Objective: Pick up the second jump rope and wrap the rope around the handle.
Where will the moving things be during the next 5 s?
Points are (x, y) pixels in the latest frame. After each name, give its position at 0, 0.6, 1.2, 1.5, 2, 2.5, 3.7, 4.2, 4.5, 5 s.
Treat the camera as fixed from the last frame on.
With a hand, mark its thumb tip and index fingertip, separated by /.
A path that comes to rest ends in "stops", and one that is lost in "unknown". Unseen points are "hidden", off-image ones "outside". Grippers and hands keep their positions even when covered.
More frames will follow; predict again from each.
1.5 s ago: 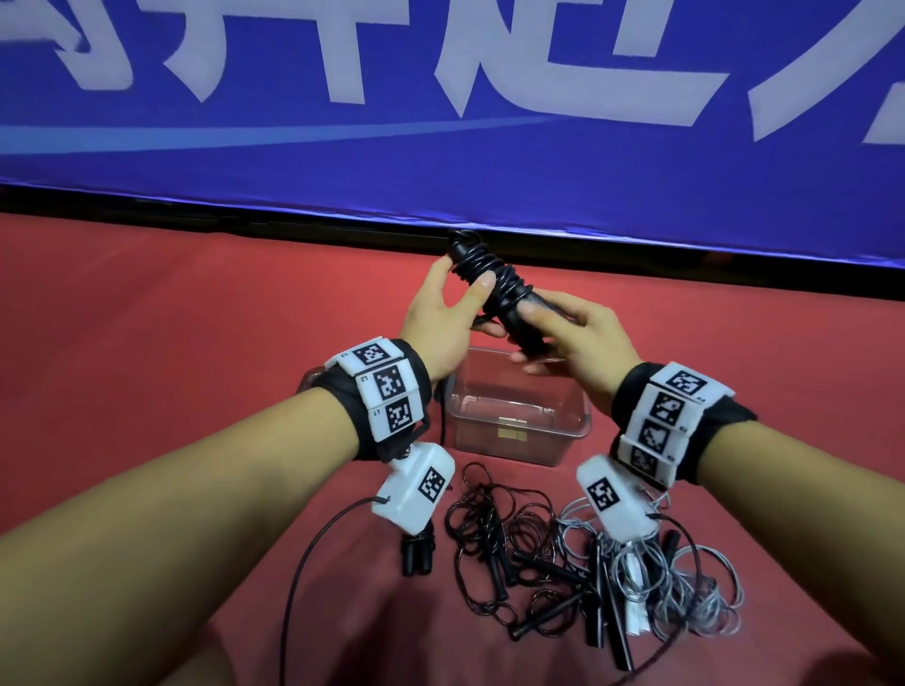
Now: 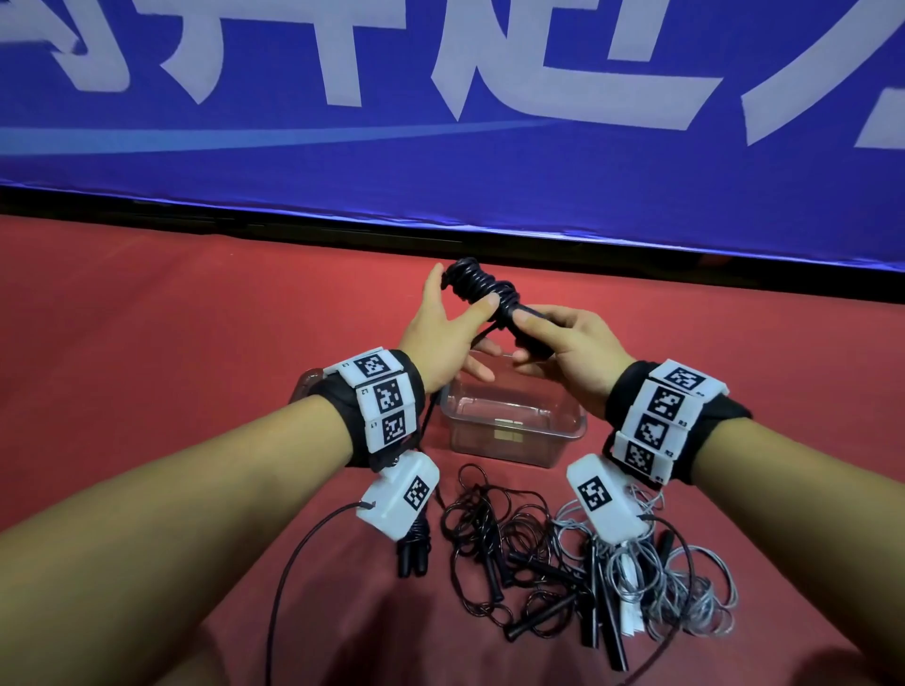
black jump rope with thick cord: (499, 304) (505, 313) (505, 300) (488, 303) (499, 302) (505, 294) (478, 297) (508, 300) (512, 302) (491, 313)
left hand: (493, 295)/(443, 258) (499, 305)/(455, 253) (500, 294)/(445, 244) (498, 289)/(441, 246) (486, 292)/(441, 247) (492, 291)/(471, 237) (494, 299)/(484, 242) (497, 322)/(482, 260) (486, 339)/(494, 264) (493, 297)/(490, 277)
right hand: (513, 314)/(505, 316) (533, 302)/(498, 342) (531, 293)/(513, 314) (490, 325)/(491, 327) (503, 328)/(509, 309) (496, 329)/(523, 308) (493, 326)/(496, 317) (513, 332)/(525, 299) (516, 342)/(542, 302) (497, 339)/(512, 298)

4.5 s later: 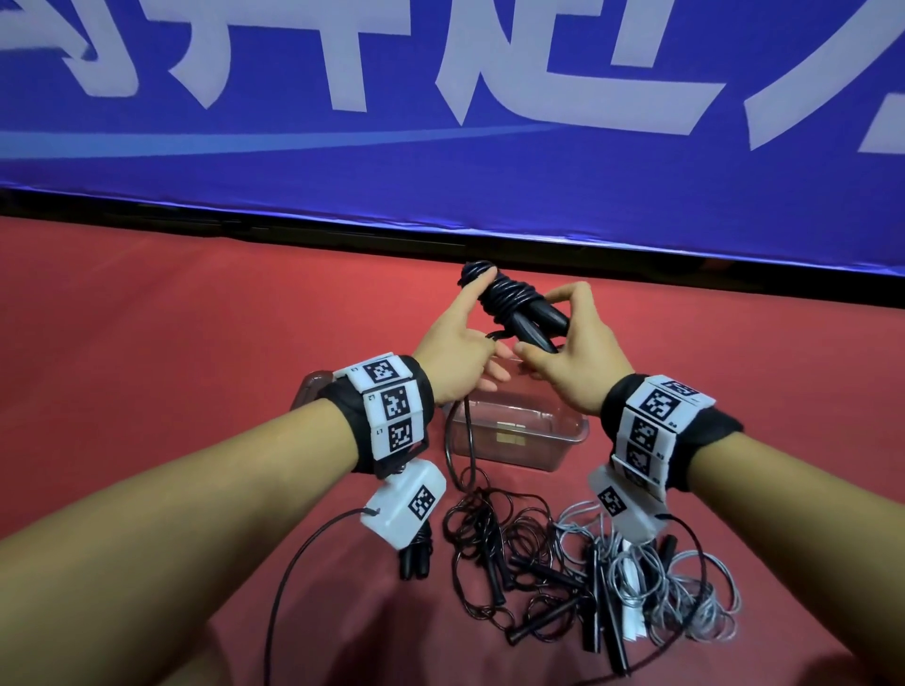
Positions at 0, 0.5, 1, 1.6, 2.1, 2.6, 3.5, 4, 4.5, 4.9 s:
black jump rope with thick cord: (515, 306) (494, 316) (499, 308) (487, 310) (496, 307) (507, 320) (515, 319) (517, 320) (526, 311) (525, 314)
left hand: (488, 342)/(497, 268) (495, 300)/(492, 280) (507, 319)/(482, 262) (495, 300)/(487, 259) (497, 291)/(476, 258) (519, 324)/(510, 273) (507, 314)/(512, 272) (489, 309)/(508, 273) (529, 318)/(506, 306) (540, 338)/(522, 296)
right hand: (518, 345)/(544, 306) (499, 342)/(514, 302) (519, 319)/(517, 306) (508, 325)/(502, 329) (508, 333)/(515, 296) (542, 309)/(513, 348) (516, 314)/(516, 318) (532, 312)/(526, 331) (554, 300)/(528, 327) (547, 298)/(529, 330)

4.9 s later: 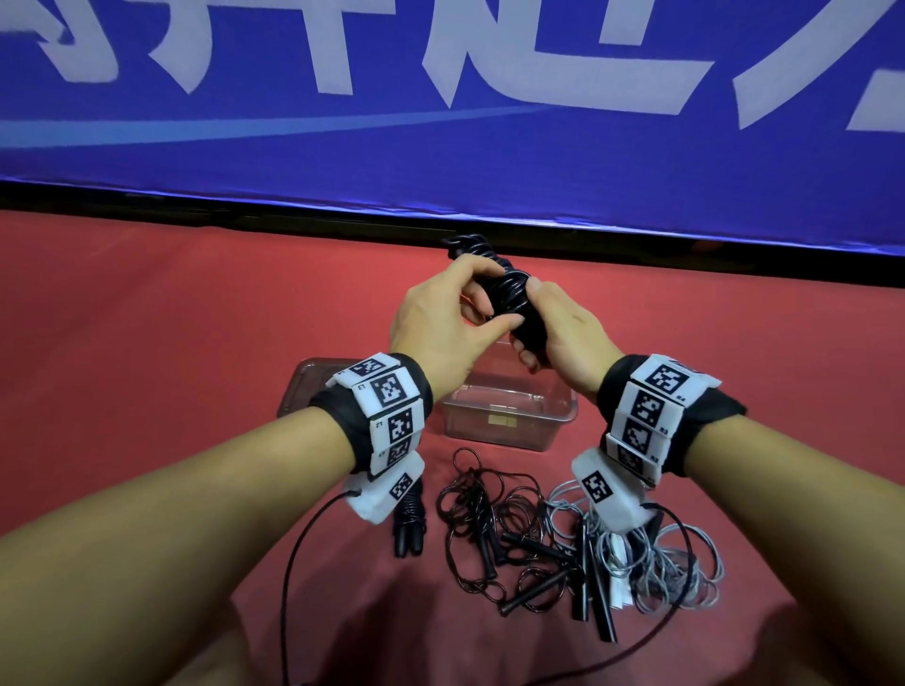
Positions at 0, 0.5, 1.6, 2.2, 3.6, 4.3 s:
black jump rope with thick cord: (508, 293) (500, 305) (498, 298) (505, 313) stops
left hand: (522, 316)/(503, 275) (501, 307)/(493, 301) (499, 289)/(493, 297) (495, 276)/(500, 293) (490, 301)/(487, 309) (486, 301)/(479, 302)
right hand: (529, 277)/(512, 309) (520, 289)/(497, 299) (505, 311)/(508, 285) (487, 319)/(502, 308) (508, 306)/(510, 298) (498, 301)/(502, 310)

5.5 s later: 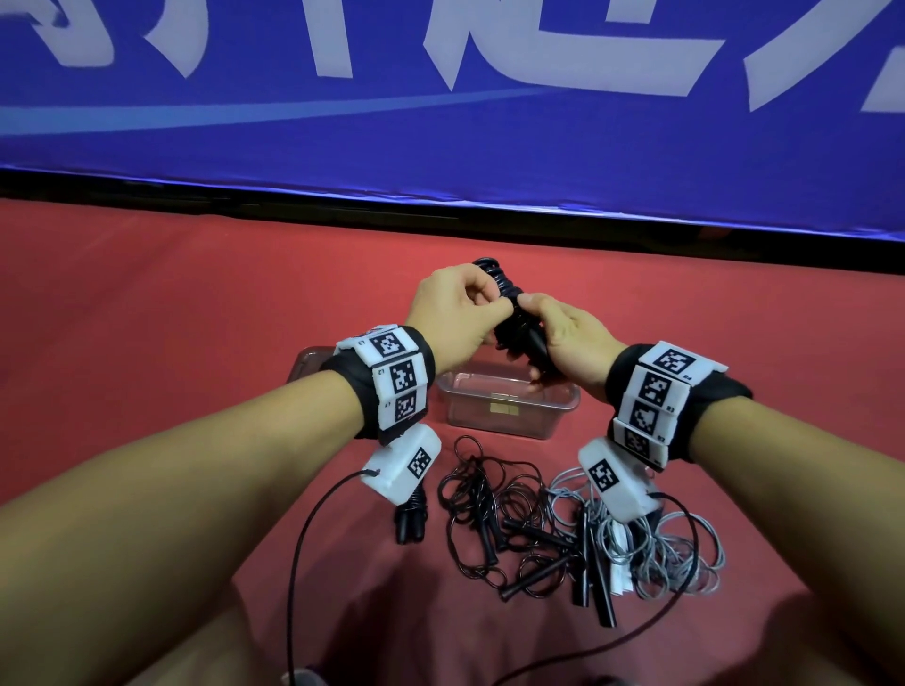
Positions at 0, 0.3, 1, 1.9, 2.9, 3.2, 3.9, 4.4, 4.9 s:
black jump rope with thick cord: (515, 315) (514, 302) (513, 308) (507, 309) (518, 312) (525, 326) (521, 340) (514, 319) (534, 322)
left hand: (499, 304)/(498, 305) (507, 293)/(498, 293) (501, 302)/(497, 297) (498, 277)/(487, 296) (495, 300)/(500, 296) (502, 310)/(505, 307) (497, 327)/(497, 329) (492, 304)/(493, 316) (509, 300)/(515, 294)
right hand: (518, 294)/(502, 315) (515, 281)/(505, 299) (501, 289)/(501, 295) (499, 295)/(501, 299) (511, 297)/(519, 312) (513, 308)/(518, 319) (521, 298)/(517, 333) (519, 291)/(509, 319) (529, 280)/(516, 315)

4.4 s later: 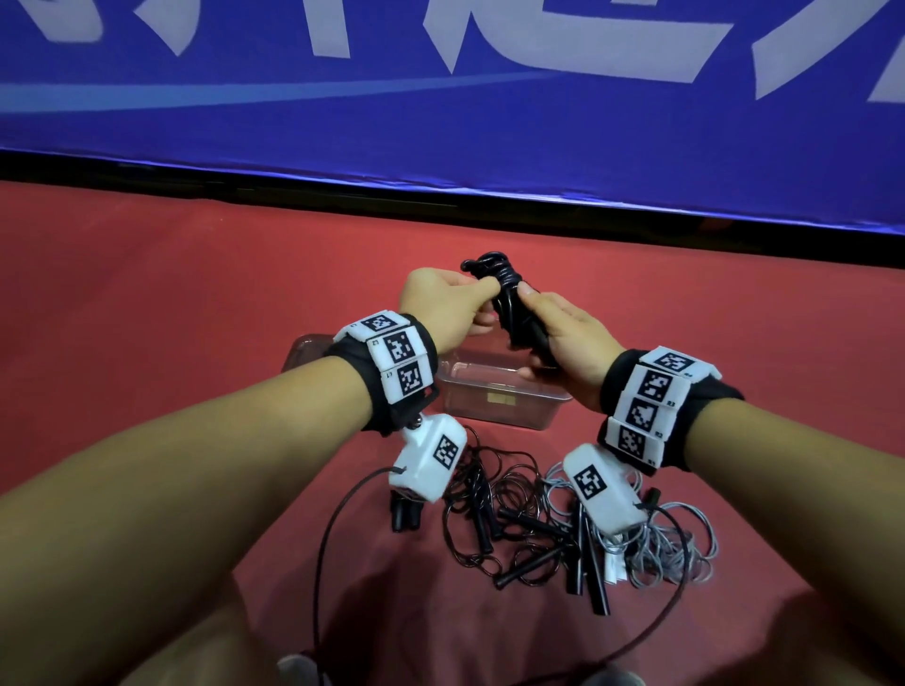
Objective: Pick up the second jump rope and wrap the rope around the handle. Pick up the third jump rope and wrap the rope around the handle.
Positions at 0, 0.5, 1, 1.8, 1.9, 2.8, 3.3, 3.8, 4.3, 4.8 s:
black jump rope with thick cord: (513, 307) (532, 310) (518, 315) (464, 337) (455, 350) (363, 482) (371, 485) stops
black jump rope with thin cord: (479, 504) (479, 504) (479, 504) (479, 504) (479, 504) (479, 504) (479, 504) (475, 478) (477, 465) (466, 395)
left hand: (491, 292)/(492, 305) (509, 288)/(515, 282) (491, 285)/(491, 292) (445, 300)/(448, 306) (437, 314)/(440, 321) (362, 458)/(362, 470) (404, 441)/(416, 443) (468, 487)/(468, 493) (481, 464)/(479, 466) (450, 369)/(448, 370)
right hand: (519, 279)/(508, 308) (529, 268)/(516, 303) (527, 279)/(518, 311) (465, 310)/(461, 342) (452, 320)/(450, 351) (364, 464)/(367, 474) (451, 454)/(448, 466) (483, 489)/(486, 485) (472, 494)/(483, 441) (480, 409)/(478, 348)

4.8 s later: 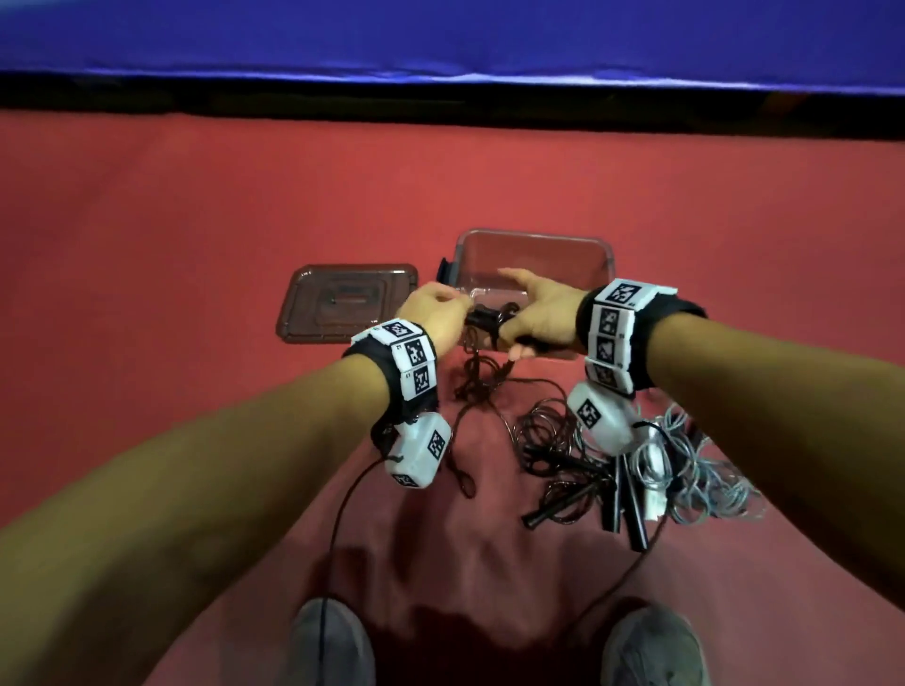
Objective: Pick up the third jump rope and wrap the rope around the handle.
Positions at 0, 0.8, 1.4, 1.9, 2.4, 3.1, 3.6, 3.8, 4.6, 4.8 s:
black jump rope with thin cord: (491, 325) (516, 237) (546, 226) (523, 245) (520, 204) (537, 190) (522, 181) (517, 200) (534, 191) (531, 188)
left hand: (467, 293)/(465, 295) (503, 200)/(489, 210) (548, 208)/(515, 199) (504, 173)/(480, 247) (478, 123)/(491, 160) (512, 144)/(509, 210) (513, 150)/(504, 200) (505, 160)/(493, 198) (493, 128)/(503, 167) (479, 139)/(495, 162)
right hand: (506, 340)/(500, 267) (507, 281)/(523, 179) (522, 246)/(575, 171) (509, 271)/(514, 155) (489, 217)/(488, 139) (516, 209)/(511, 164) (508, 216)/(521, 122) (494, 236)/(511, 114) (520, 210)/(499, 137) (512, 209)/(497, 128)

